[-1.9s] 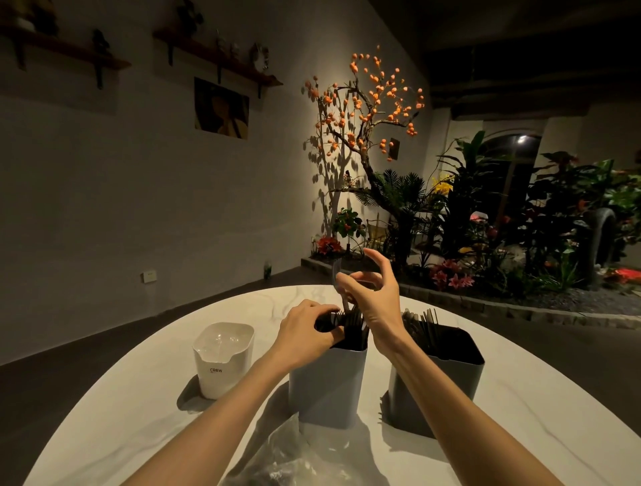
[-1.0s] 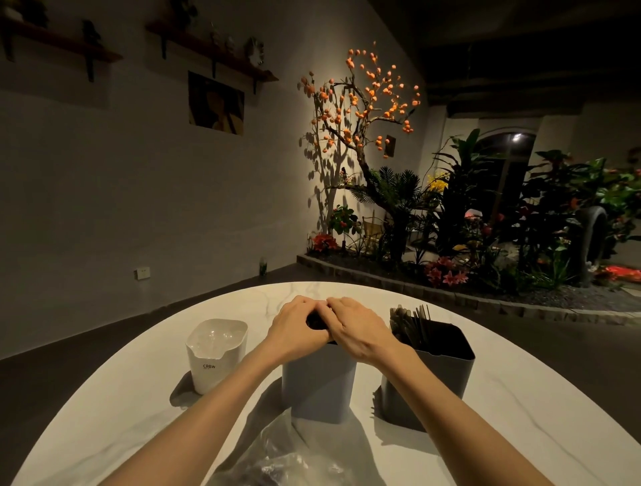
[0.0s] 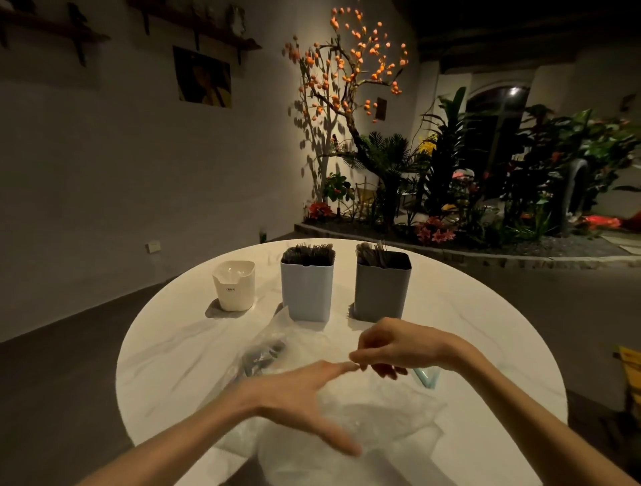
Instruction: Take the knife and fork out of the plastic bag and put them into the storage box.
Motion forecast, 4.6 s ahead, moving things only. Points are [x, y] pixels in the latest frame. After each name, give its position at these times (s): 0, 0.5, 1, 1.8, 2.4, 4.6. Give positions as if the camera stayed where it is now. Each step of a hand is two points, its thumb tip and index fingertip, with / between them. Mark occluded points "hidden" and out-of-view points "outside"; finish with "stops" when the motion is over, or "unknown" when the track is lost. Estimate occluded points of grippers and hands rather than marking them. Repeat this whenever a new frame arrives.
translucent plastic bag: [330, 406] [308, 397] [281, 363] [276, 356] [280, 357] [278, 376]
bunch of black plastic forks: [260, 361] [260, 361] [260, 361] [245, 361] hidden [284, 351]
left hand: [356, 443]/[359, 364] [258, 349]/[292, 363] [229, 361]/[237, 301] [219, 346]/[230, 296] [230, 341]/[237, 292] [218, 338]/[233, 344]
right hand: [347, 354]/[361, 368] [325, 360]/[315, 358] [268, 356]/[248, 361] [228, 366]/[251, 338] [239, 360]/[245, 352] [270, 326]/[265, 324]

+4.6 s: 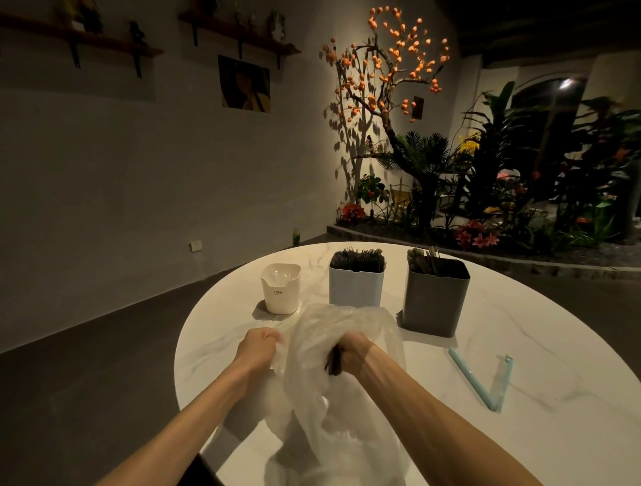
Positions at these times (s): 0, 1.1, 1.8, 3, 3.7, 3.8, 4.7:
translucent plastic bag: [335, 386] [361, 396] [356, 432] [354, 356] stops
bunch of black plastic forks: [335, 359] [445, 308] [407, 395] [384, 353] [375, 339] [376, 338] [419, 335]
left hand: [271, 342]/[286, 349] [337, 402]/[324, 349] [348, 370]/[344, 346] [391, 344]/[394, 362] [365, 324]/[390, 333] [369, 329]/[383, 334] [359, 330]/[366, 343]
right hand: [325, 333]/[323, 332] [398, 287]/[390, 286] [376, 379]/[375, 382] [381, 321]/[371, 320] [385, 317]/[374, 329] [383, 316]/[372, 330] [401, 305]/[412, 327]

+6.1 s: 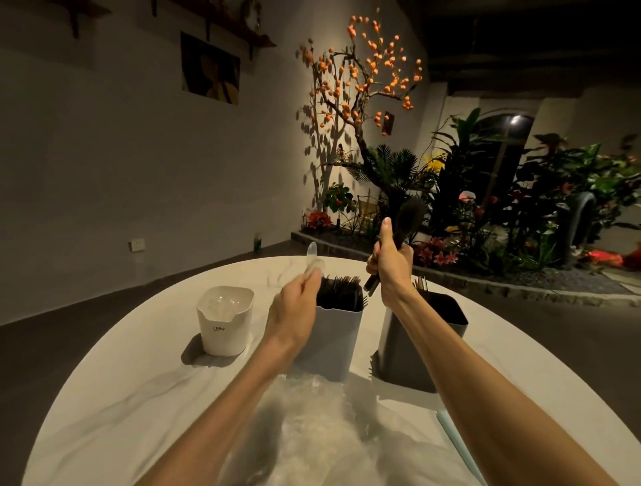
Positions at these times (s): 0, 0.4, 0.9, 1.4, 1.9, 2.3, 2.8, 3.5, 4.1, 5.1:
bunch of black plastic forks: [394, 246] [378, 248] [360, 285] hidden hidden hidden hidden hidden hidden hidden
small clear plastic spoons: [312, 261] [314, 254] [311, 260] [311, 261] [314, 270] [282, 289] [210, 273] [234, 272] [236, 296] [231, 301]
left hand: [320, 266]/[325, 298] [317, 255]/[312, 286] [314, 263]/[309, 292] [314, 265]/[310, 293] [321, 280]/[332, 299] [285, 298]/[300, 304] [220, 284]/[219, 256] [241, 298]/[233, 265] [229, 300]/[240, 294] [226, 289]/[221, 262]
right hand: [384, 220]/[379, 250] [366, 228]/[361, 252] [341, 236]/[362, 226] [342, 257]/[341, 260] [310, 250]/[307, 240] [283, 276]/[280, 271] [197, 257]/[202, 255] [229, 242]/[237, 252] [240, 285]/[243, 291] [219, 289]/[224, 284]

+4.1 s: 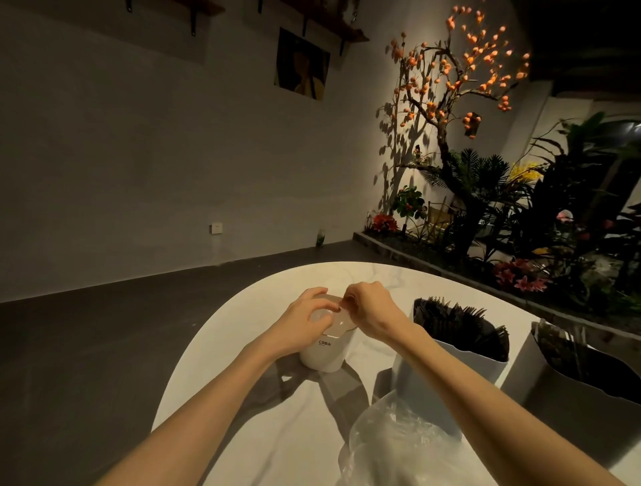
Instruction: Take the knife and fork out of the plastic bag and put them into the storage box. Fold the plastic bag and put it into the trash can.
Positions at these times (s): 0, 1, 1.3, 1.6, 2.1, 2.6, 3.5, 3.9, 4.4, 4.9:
translucent plastic bag: [406, 451] [406, 451] [406, 451] outside outside outside outside outside outside [516, 482]
left hand: [331, 313]/[342, 308] [340, 306]/[336, 274] [410, 415]/[419, 391] outside outside outside outside/[463, 444] outside outside/[563, 479] outside/[557, 425]
right hand: [343, 298]/[344, 304] [343, 309]/[340, 301] [434, 483]/[425, 462] outside outside outside outside outside outside outside

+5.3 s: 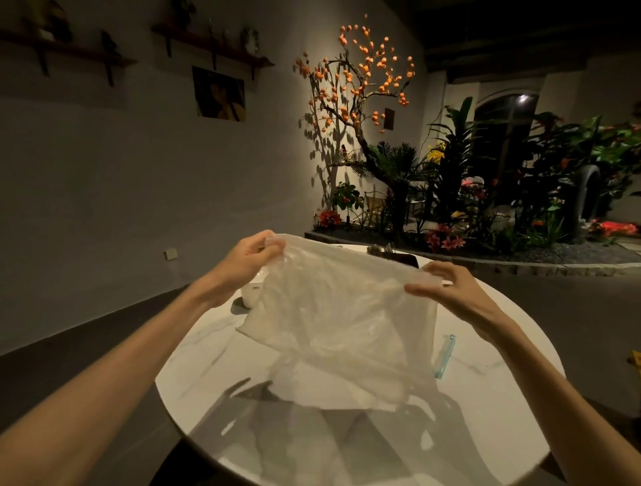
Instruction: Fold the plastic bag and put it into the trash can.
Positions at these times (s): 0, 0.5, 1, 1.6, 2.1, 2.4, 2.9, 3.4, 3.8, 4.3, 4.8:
translucent plastic bag: [343, 319] [333, 313] [340, 292] [352, 348] [352, 397] [367, 396] [363, 378] [438, 378] outside outside outside
light blue bag sealing clip: [442, 358] [442, 358] [442, 358] [442, 358] [442, 358] [433, 344] [420, 322] [440, 367] hidden hidden hidden
left hand: [288, 242]/[287, 259] [270, 210]/[310, 236] [323, 292]/[326, 280] [292, 302]/[307, 324] [358, 381]/[356, 354] [359, 384]/[356, 358] [364, 361]/[347, 351] [429, 374]/[429, 362] [545, 463]/[539, 460] outside outside
right hand: [403, 284]/[413, 271] [350, 289]/[344, 283] [364, 280]/[362, 277] [389, 296]/[387, 325] [362, 371]/[355, 348] [407, 322]/[432, 326] [420, 335]/[427, 342] [446, 368]/[442, 353] [610, 417]/[567, 441] outside outside

